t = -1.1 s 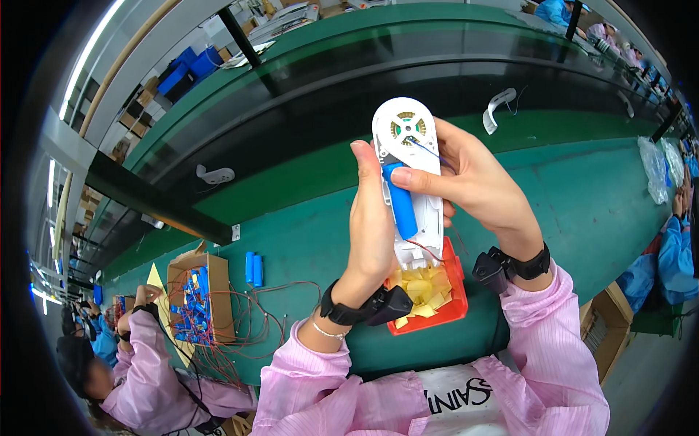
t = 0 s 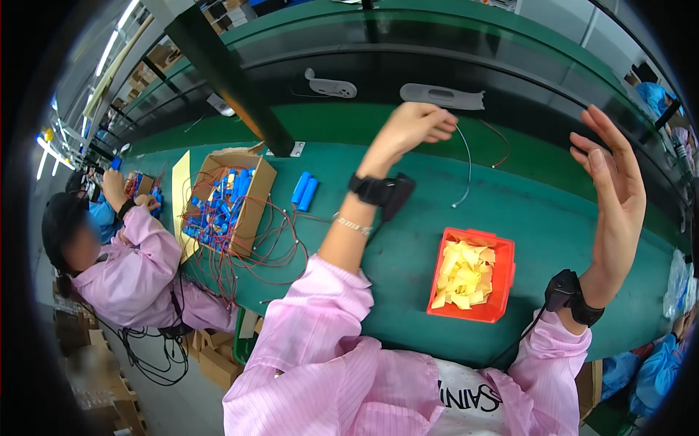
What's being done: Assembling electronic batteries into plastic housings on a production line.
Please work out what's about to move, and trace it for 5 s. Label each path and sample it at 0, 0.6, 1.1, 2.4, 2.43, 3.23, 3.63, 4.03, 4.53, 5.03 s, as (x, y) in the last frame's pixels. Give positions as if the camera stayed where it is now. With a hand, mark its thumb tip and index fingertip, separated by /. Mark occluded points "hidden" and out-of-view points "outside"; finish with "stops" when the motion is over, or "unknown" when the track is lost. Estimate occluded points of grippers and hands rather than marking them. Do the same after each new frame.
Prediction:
white plastic housing: (331, 87) (331, 87) (331, 87) (331, 87) (331, 87) (331, 87) (331, 87) (527, 89) (578, 105) (608, 108)
blue battery with wire leads: (300, 189) (301, 130) (542, 119) (515, 123) (515, 123) (642, 130) (651, 135) (601, 113) (514, 113) (512, 116)
yellow adhesive backing strip: hidden hidden (527, 115) (501, 122) (502, 121) hidden hidden hidden hidden hidden
left hand: (438, 113)/(443, 118) (307, 132)/(293, 130) (525, 127)/(516, 111) (491, 109)/(491, 112) (491, 106)/(493, 111) (474, 238)/(469, 245) (486, 101)/(487, 101) (474, 93)/(473, 82) (492, 101)/(516, 100) (495, 108)/(521, 110)
right hand: (593, 148)/(590, 111) (557, 146)/(544, 122) (517, 143)/(523, 89) (517, 144)/(517, 113) (521, 142)/(517, 118) (647, 147)/(637, 126) (654, 151)/(645, 130) (609, 128)/(595, 108) (520, 129)/(524, 116) (514, 133)/(523, 115)

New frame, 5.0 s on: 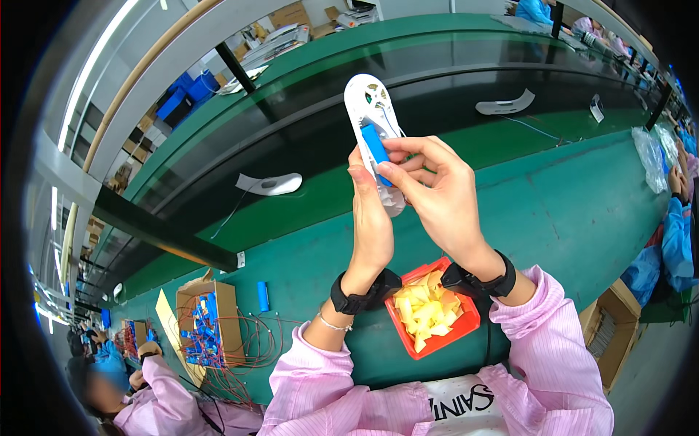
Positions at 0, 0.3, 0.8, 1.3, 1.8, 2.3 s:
white plastic housing: (376, 140) (377, 138) (450, 158) (382, 126) (393, 143) (393, 143)
blue battery with wire leads: (378, 153) (367, 151) (404, 165) (384, 162) (363, 159) (363, 159)
blue battery with wire leads: (263, 295) (263, 295) (263, 295) (263, 295) (264, 289) (360, 187)
left hand: (345, 167)/(385, 140) (354, 162)/(375, 143) (417, 176)/(403, 171) (404, 138)/(401, 127) (272, 282)/(264, 283) (356, 183)/(353, 165)
right hand: (384, 169)/(386, 145) (383, 175)/(378, 156) (413, 142)/(416, 112) (492, 95)/(480, 69) (435, 124)/(412, 116) (374, 188)/(352, 164)

